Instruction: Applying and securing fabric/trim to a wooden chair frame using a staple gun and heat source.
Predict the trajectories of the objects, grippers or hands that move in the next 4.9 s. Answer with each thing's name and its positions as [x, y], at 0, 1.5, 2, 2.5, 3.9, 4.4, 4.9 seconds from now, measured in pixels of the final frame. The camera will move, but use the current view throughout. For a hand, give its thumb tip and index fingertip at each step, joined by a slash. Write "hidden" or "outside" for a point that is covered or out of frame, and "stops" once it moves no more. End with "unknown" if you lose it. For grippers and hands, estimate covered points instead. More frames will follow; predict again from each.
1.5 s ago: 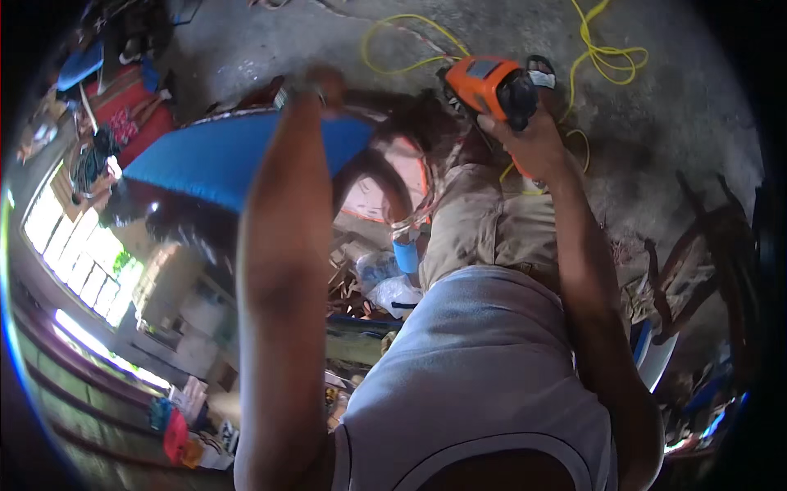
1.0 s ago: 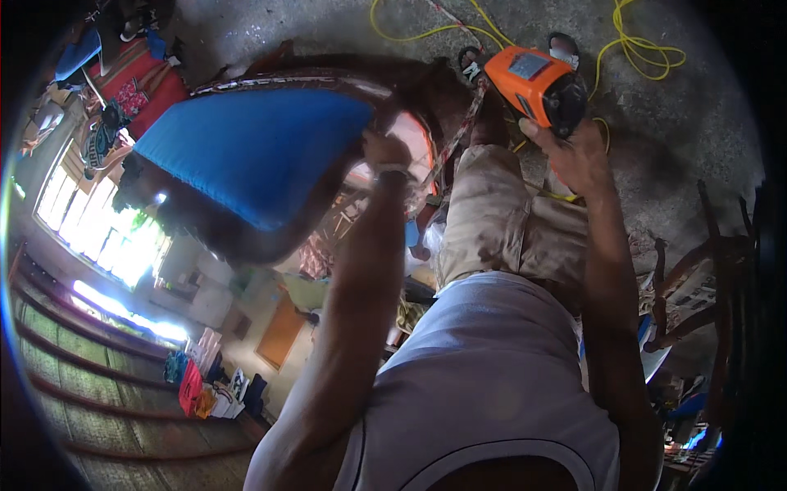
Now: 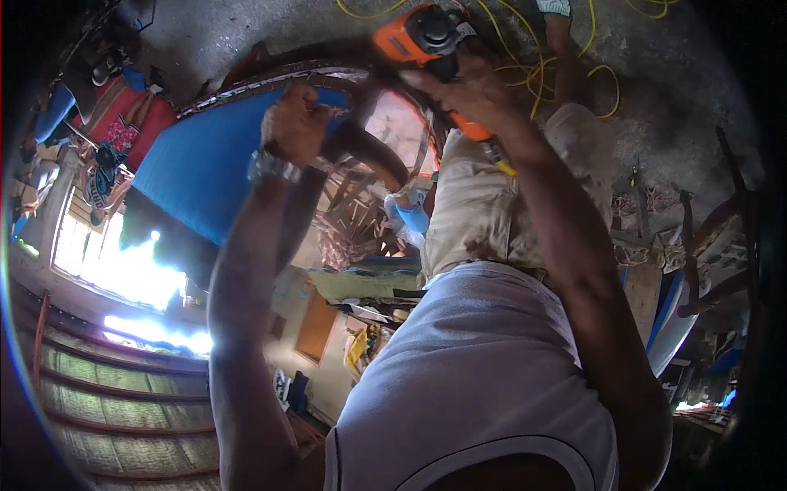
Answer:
orange pneumatic staple gun: [424, 43] [424, 85] [467, 20] [499, 30] [417, 80] [423, 61] [468, 42]
long patterned fabric trim strip: [330, 113] [415, 152] [323, 121] [332, 151] [338, 155] [336, 145] [325, 123]
left hand: [326, 108]/[317, 101] [380, 121]/[377, 119] [311, 137]/[305, 119] [326, 183]/[322, 148] [328, 186]/[334, 156] [320, 194]/[325, 161] [290, 169]/[296, 141]
right hand: [407, 80]/[426, 49] [418, 132]/[424, 116] [446, 68]/[472, 37] [481, 45]/[487, 34] [410, 98]/[419, 99] [425, 73]/[433, 73] [455, 63]/[459, 67]

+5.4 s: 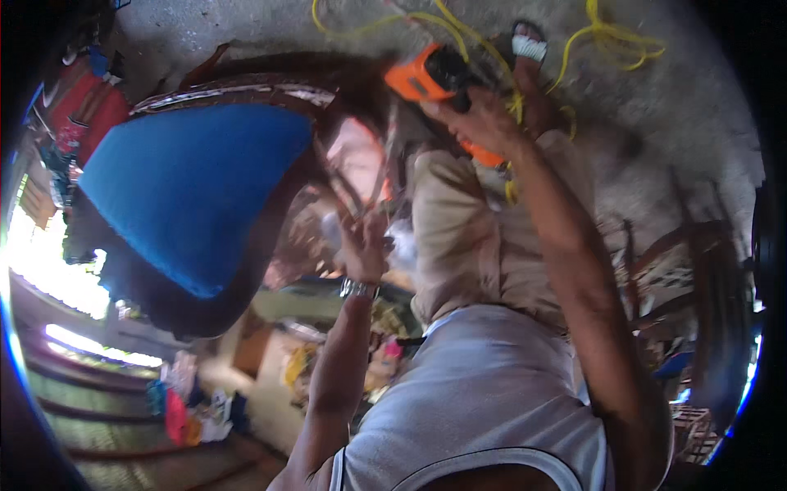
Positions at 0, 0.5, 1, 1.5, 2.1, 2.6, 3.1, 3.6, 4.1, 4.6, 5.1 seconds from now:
orange pneumatic staple gun: [433, 81] [406, 82] [424, 21] [400, 3] [413, 8] stops
long patterned fabric trim strip: [350, 203] [363, 185] [354, 180] [354, 180] [354, 180] [355, 141] [371, 100] [379, 113] [335, 142] [347, 127] [337, 136]
left hand: [370, 219]/[352, 208] [335, 219]/[334, 213] [363, 205]/[352, 200] [343, 234]/[334, 233] [327, 217]/[325, 220] [327, 217]/[331, 204] [335, 215]/[329, 208] [344, 191]/[339, 195] [337, 143]/[343, 142] [362, 127]/[356, 126] [341, 128]/[338, 133]
right hand: [424, 113]/[437, 101] [427, 117]/[408, 73] [447, 30]/[416, 21] [413, 20]/[394, 11] [356, 148]/[364, 166] [363, 132]/[373, 152] [369, 115]/[383, 116] [389, 106]/[392, 114] [356, 114]/[367, 127] [329, 121]/[335, 126] [330, 128]/[333, 125]

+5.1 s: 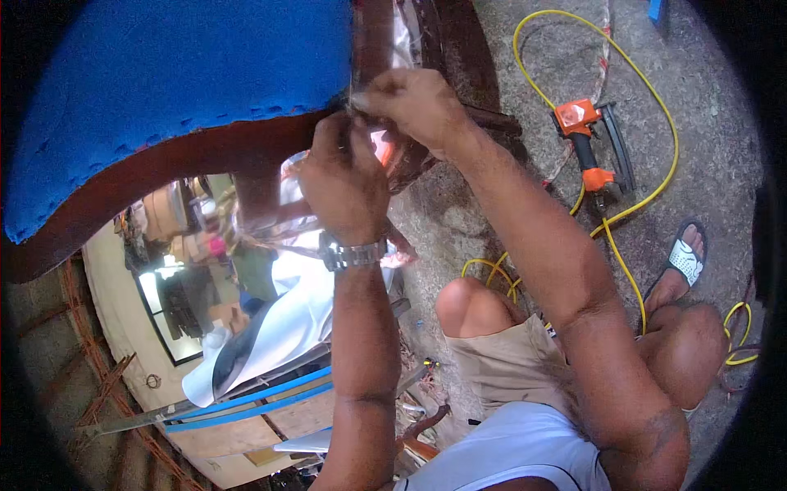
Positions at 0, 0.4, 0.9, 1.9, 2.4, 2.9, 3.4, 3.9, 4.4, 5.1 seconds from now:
long patterned fabric trim strip: [352, 113] [357, 119] [338, 119] [295, 229] stops
black-handled scissors: hidden hidden hidden hidden hidden hidden hidden hidden [605, 463] [596, 476]
left hand: [358, 123]/[351, 120] [368, 127]/[356, 120] [347, 128]/[328, 127] [227, 237]/[211, 220] [324, 264]/[318, 244] [320, 285]/[303, 272] [226, 173]/[252, 161] [243, 166]/[258, 152] [239, 158]/[254, 147] [230, 165]/[250, 148]
right hand: [352, 103]/[362, 102] [353, 94]/[356, 77] [387, 47]/[381, 25] [494, 141]/[500, 115] [265, 241]/[217, 237] [306, 259]/[237, 227] [665, 393]/[683, 382] [603, 443]/[621, 435] [606, 464]/[613, 452] [587, 486]/[597, 478]

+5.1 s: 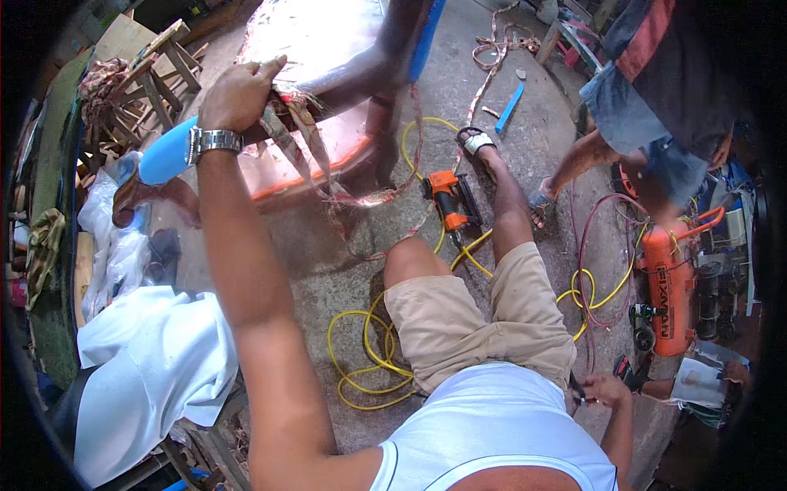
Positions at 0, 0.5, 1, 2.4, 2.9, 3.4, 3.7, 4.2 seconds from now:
black-handled scissors: [578, 390] [597, 360] [434, 192] [520, 147] [500, 194] [558, 282] [580, 274] hidden
left hand: [284, 57]/[267, 72] [286, 62]/[264, 72] [260, 66]/[253, 82] [213, 119]/[216, 114] [239, 121]/[238, 127] [378, 259]/[345, 259] [550, 196]/[535, 238] [305, 416]/[313, 450]
right hand: [581, 397]/[579, 394] [595, 385]/[596, 361] [446, 201]/[442, 191] [521, 183]/[522, 174] [514, 216]/[515, 212] [579, 305]/[561, 290] [617, 343]/[570, 312] [629, 265]/[625, 267]

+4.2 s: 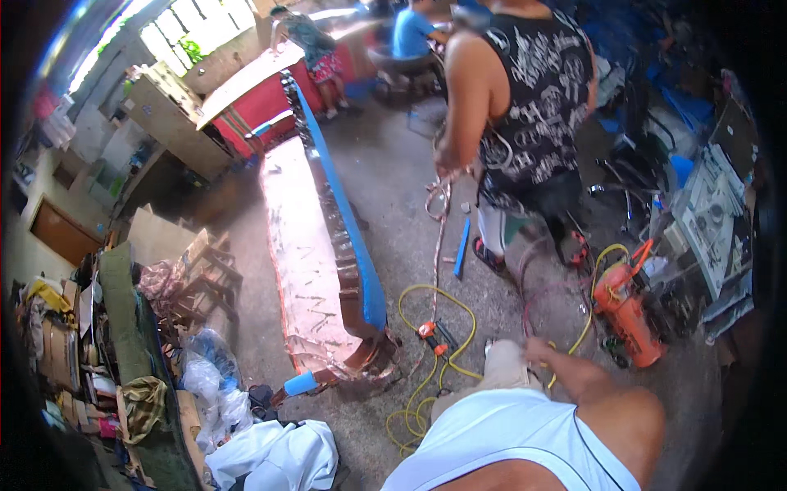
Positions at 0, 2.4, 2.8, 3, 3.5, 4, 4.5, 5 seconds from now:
left hand: [383, 443]/[387, 452] [353, 43]/[347, 39] [314, 20]/[312, 18] [307, 22]/[305, 21] [286, 75]/[276, 77] [288, 81]/[282, 83] [287, 79]/[281, 87] [284, 81]/[278, 89]
right hand: [521, 357]/[526, 354] [355, 44]/[355, 49] [413, 101]/[418, 101] [394, 124]/[394, 123] [352, 70]/[353, 72] [304, 53]/[302, 61] [272, 57]/[272, 60] [302, 101]/[308, 101]

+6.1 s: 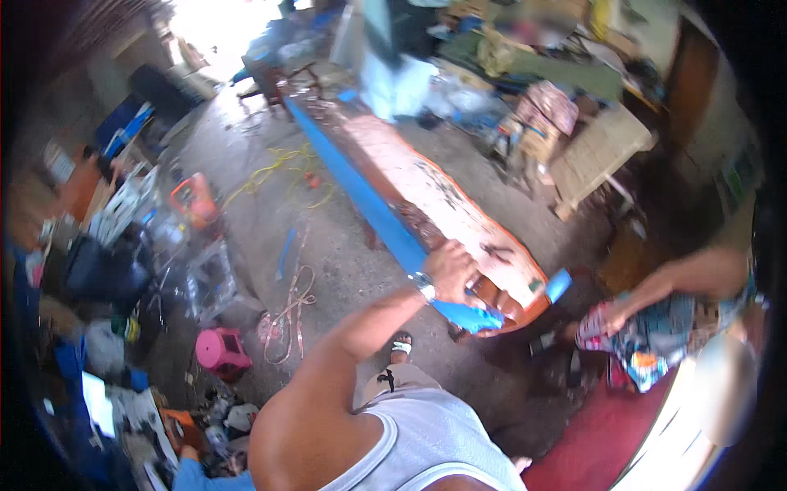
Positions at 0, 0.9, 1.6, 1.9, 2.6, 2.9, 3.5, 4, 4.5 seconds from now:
small orange lighter: hidden hidden [630, 396] hidden hidden hidden [295, 174] [278, 159] [266, 147]
left hand: [480, 302]/[468, 270] [467, 298]/[459, 260] [470, 301]/[466, 262] [481, 306]/[475, 265] [296, 260]/[300, 257] [284, 220]/[287, 220] [203, 275]/[203, 280] [196, 185]/[197, 188] [242, 136]/[244, 138]
right hand: [541, 393]/[540, 387] [572, 426]/[565, 418] [623, 425]/[618, 416] [619, 408]/[629, 404] [407, 327]/[413, 323] [390, 289]/[392, 293] [297, 177]/[301, 176] [290, 220]/[294, 221] [264, 148]/[268, 153]

